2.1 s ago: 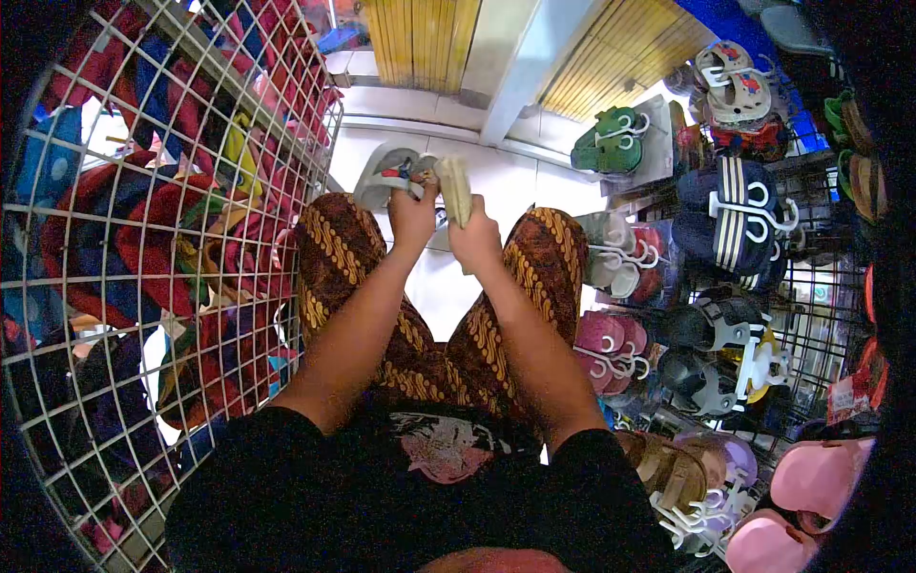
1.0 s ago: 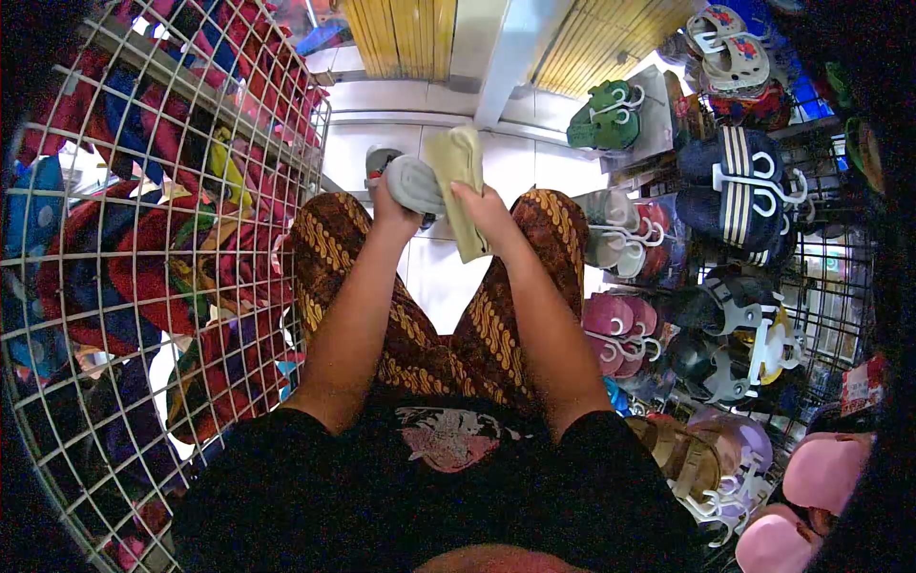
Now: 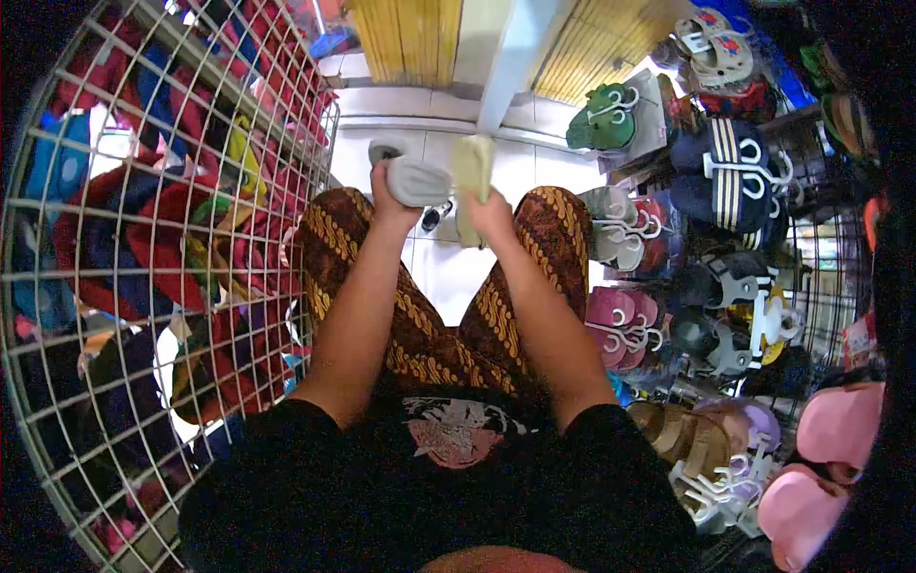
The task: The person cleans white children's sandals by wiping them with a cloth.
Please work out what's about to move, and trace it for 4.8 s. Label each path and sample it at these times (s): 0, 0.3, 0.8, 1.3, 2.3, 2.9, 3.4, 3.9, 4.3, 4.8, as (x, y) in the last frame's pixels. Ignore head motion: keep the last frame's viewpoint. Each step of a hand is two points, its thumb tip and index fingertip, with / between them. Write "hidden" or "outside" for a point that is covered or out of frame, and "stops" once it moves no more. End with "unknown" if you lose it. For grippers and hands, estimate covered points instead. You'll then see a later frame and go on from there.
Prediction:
pair of white children's sandals: (414, 176) (426, 180) (427, 195) (441, 209) (368, 215) (355, 226) (349, 175) (439, 238) (444, 233) (443, 268)
folded yellowish cloth: (471, 183) (489, 177) (503, 219) (506, 258) (495, 224) (501, 206) (454, 228) (516, 239) (489, 260) (513, 276)
left hand: (383, 160)/(403, 157) (401, 160)/(416, 163) (414, 167)/(438, 170) (439, 208)/(451, 208) (364, 224)/(384, 208) (353, 240)/(368, 195) (359, 168)/(378, 164) (463, 251)/(473, 249) (464, 268)/(468, 254) (445, 240)/(442, 232)
right hand: (468, 195)/(479, 194) (483, 180)/(490, 173) (502, 228)/(507, 215) (499, 262)/(519, 261) (479, 246)/(501, 242) (477, 240)/(493, 211) (457, 238)/(467, 239) (504, 246)/(506, 212) (502, 279)/(496, 255) (506, 267)/(501, 275)

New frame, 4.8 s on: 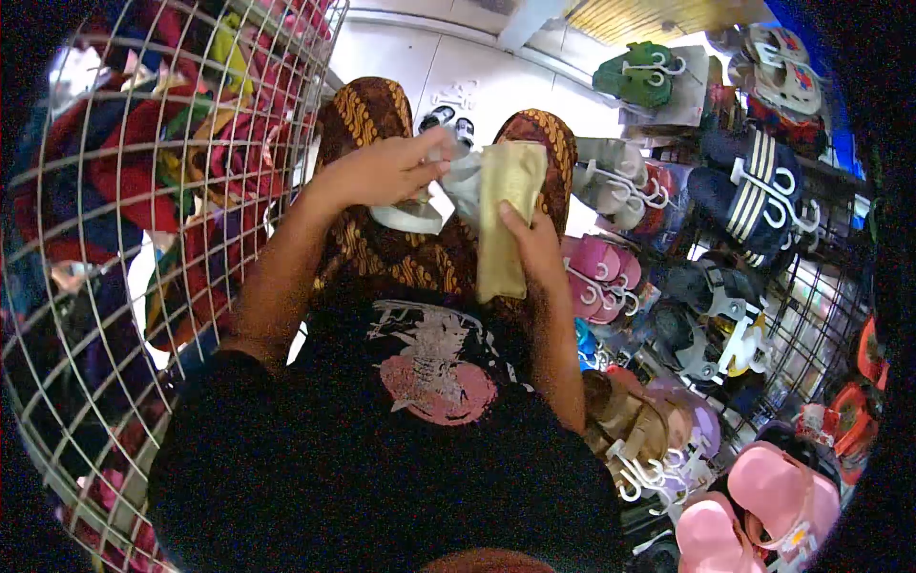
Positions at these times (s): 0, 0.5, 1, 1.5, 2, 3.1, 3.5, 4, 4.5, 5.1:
pair of white children's sandals: (437, 198) (456, 230) (469, 238) (458, 264) (477, 269) (441, 54) (453, 52) (438, 54) (426, 40) (423, 39)
folded yellowish cloth: (508, 215) (526, 241) (529, 265) (527, 260) (551, 267) (488, 86) (499, 87) (496, 83) (465, 102) (461, 102)
left hand: (444, 170)/(442, 159) (434, 213)/(439, 206) (449, 209)/(461, 197) (434, 233)/(441, 242) (473, 269)/(478, 264) (432, 44)/(453, 49) (440, 46)/(470, 59) (431, 46)/(458, 51) (421, 49)/(432, 56) (423, 46)/(435, 54)
right hand: (503, 205)/(496, 209) (532, 233)/(522, 220) (533, 257)/(524, 240) (531, 249)/(511, 239) (556, 261)/(538, 235) (487, 70)/(475, 73) (501, 74)/(491, 74) (489, 79)/(506, 69) (461, 109)/(473, 88) (461, 114)/(466, 86)

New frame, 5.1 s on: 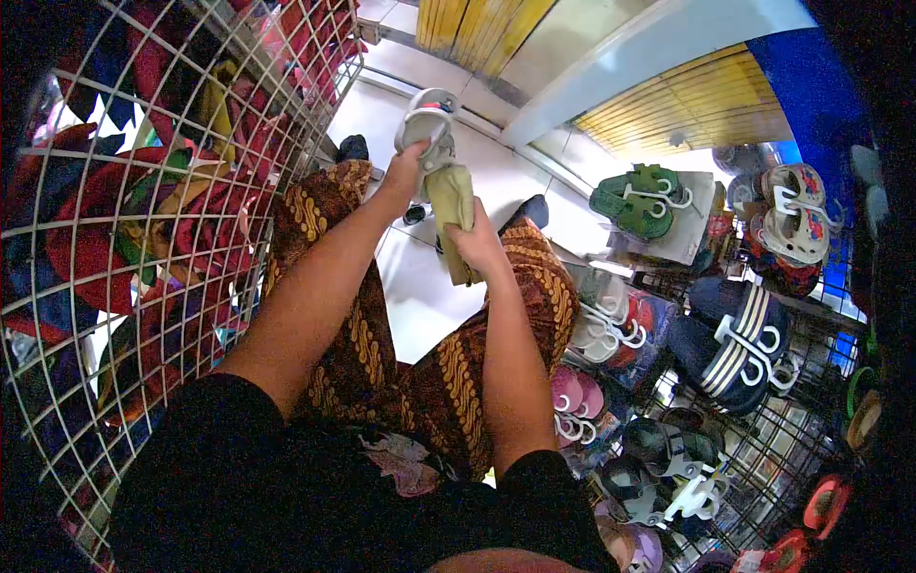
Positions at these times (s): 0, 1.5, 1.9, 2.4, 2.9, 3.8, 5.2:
pair of white children's sandals: (428, 132) (451, 171) (449, 166) (442, 167) (454, 181) (454, 194) (449, 208)
folded yellowish cloth: (452, 215) (495, 216) (490, 211) (491, 215) (491, 225) (481, 197) (496, 221)
left hand: (425, 141)/(436, 151) (454, 166)/(452, 172) (451, 159)/(448, 168) (442, 156)/(446, 173) (454, 177)/(450, 184) (451, 195)/(435, 198) (446, 212)/(452, 190)
right hand: (450, 229)/(461, 197) (485, 195)/(499, 210) (480, 198)/(497, 211) (485, 196)/(499, 209) (490, 195)/(498, 213) (476, 203)/(496, 207) (481, 194)/(497, 212)

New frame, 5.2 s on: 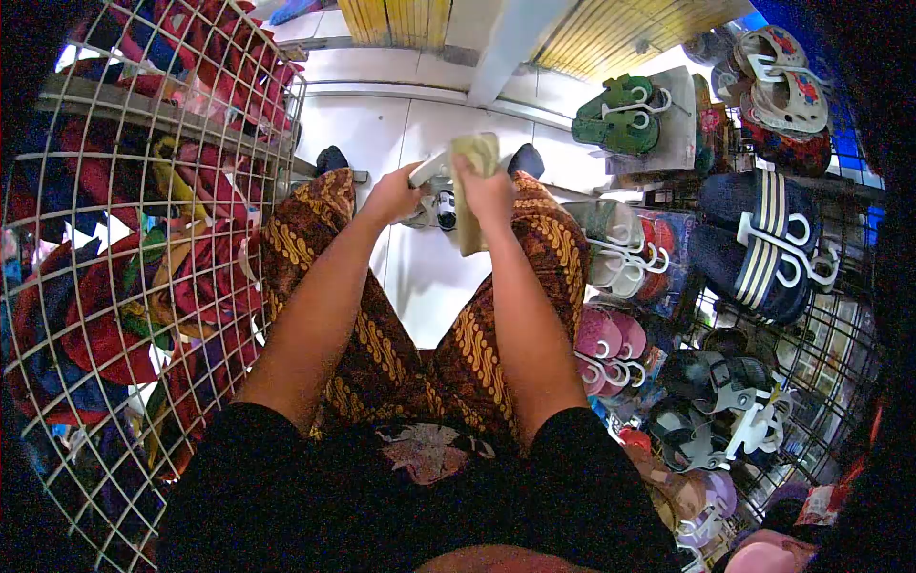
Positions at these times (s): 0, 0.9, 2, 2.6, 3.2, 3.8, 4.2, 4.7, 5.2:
pair of white children's sandals: (428, 186) (416, 143) (417, 120) (411, 111) (420, 104) (414, 113) (416, 117) (406, 98) (448, 122)
folded yellowish cloth: (472, 183) (444, 116) (436, 81) (433, 77) (448, 72) (435, 75) (434, 79) (474, 104) (495, 150)
left hand: (425, 191)/(425, 168) (420, 142)/(412, 132) (419, 126)/(407, 125) (415, 112)/(409, 110) (413, 111)/(410, 107) (415, 115)/(410, 110) (417, 119)/(410, 113) (404, 95)/(402, 104) (461, 150)/(464, 138)
right hand: (446, 162)/(472, 174) (436, 147)/(446, 105) (428, 101)/(437, 78) (441, 104)/(444, 75) (444, 103)/(448, 71) (441, 105)/(440, 75) (442, 107)/(439, 76) (460, 100)/(481, 85) (481, 144)/(511, 96)

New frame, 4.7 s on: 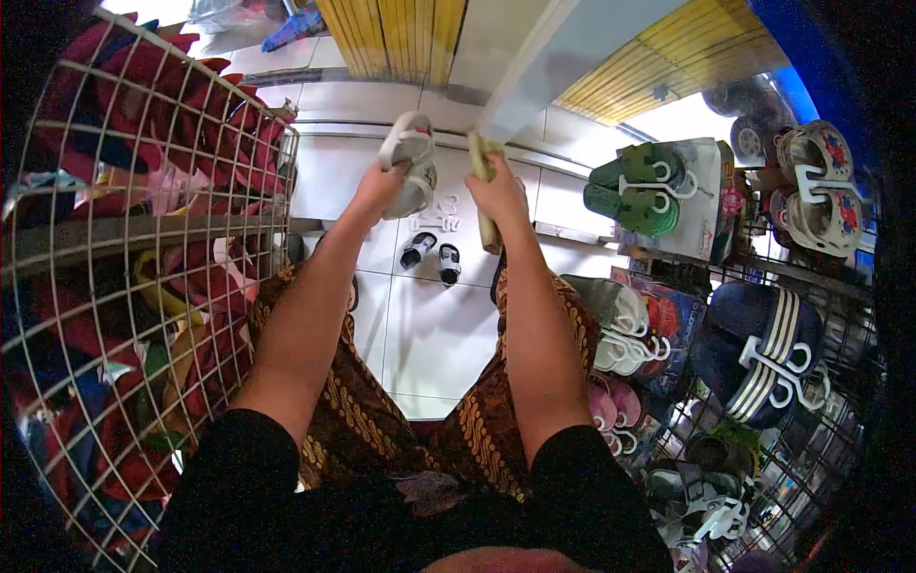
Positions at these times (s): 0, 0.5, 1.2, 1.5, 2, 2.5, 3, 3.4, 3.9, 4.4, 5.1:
pair of white children's sandals: (408, 163) (460, 252) (499, 549) (485, 529) (481, 486) (486, 481) (488, 486) (487, 481) (488, 486) (488, 494) (471, 479)
folded yellowish cloth: (484, 179) (512, 300) (541, 549) (540, 540) (510, 523) (495, 519) (539, 521) (535, 518) (537, 528) (545, 516) (528, 512)
left hand: (407, 163)/(404, 169) (474, 291)/(476, 260) (461, 550)/(516, 532) (451, 505)/(501, 507) (458, 466)/(494, 456) (453, 460)/(486, 449) (451, 465)/(489, 454) (455, 460)/(492, 449) (462, 464)/(489, 455) (463, 480)/(494, 466) (484, 461)/(490, 457)
right hand: (469, 177)/(492, 154) (498, 301)/(536, 236) (525, 562)/(551, 528) (516, 551)/(551, 528) (490, 541)/(511, 526) (487, 548)/(496, 528) (566, 519)/(542, 498) (567, 520)/(537, 495) (539, 528)/(571, 500) (532, 534)/(562, 516) (516, 530)/(553, 512)

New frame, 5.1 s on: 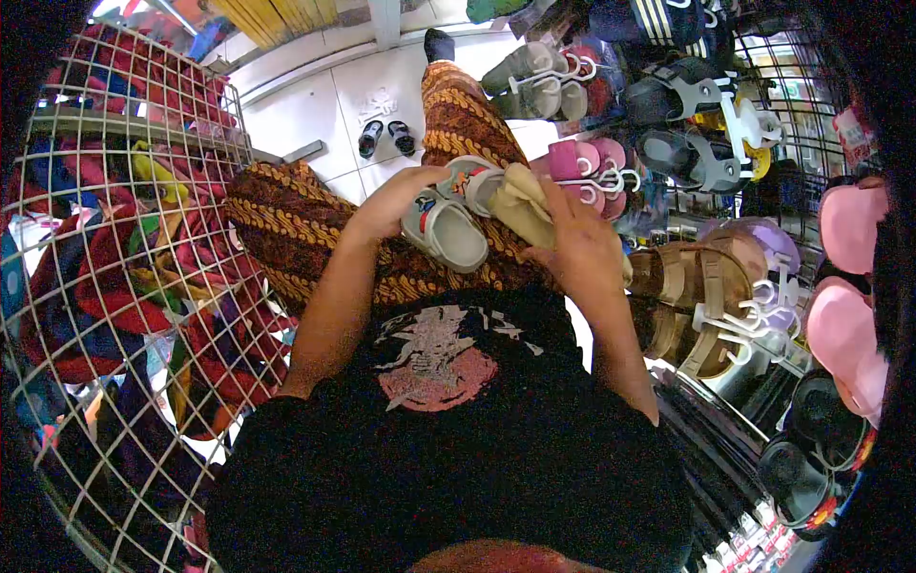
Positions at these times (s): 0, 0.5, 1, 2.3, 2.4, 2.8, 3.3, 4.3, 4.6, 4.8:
pair of white children's sandals: (455, 212) (469, 210) (474, 208) (458, 167) (458, 166) (469, 193) (474, 193) (467, 214) (456, 220) (475, 208)
folded yellowish cloth: (527, 206) (526, 220) (575, 214) (481, 204) (470, 218) (534, 193) (534, 200) (515, 188) (497, 198) (537, 181)
left hand: (448, 171)/(463, 183) (457, 176)/(460, 181) (461, 178)/(463, 181) (417, 150)/(410, 148) (417, 148)/(412, 149) (443, 166)/(429, 176) (455, 176)/(433, 182) (456, 206)/(479, 171) stops
right hand: (537, 252)/(548, 184) (548, 223)/(521, 197) (553, 212)/(532, 180) (497, 238)/(508, 204) (492, 247)/(498, 212) (541, 211)/(560, 195) (533, 220)/(559, 205) (514, 223)/(524, 173) (510, 235)/(506, 181) (527, 216)/(545, 167)

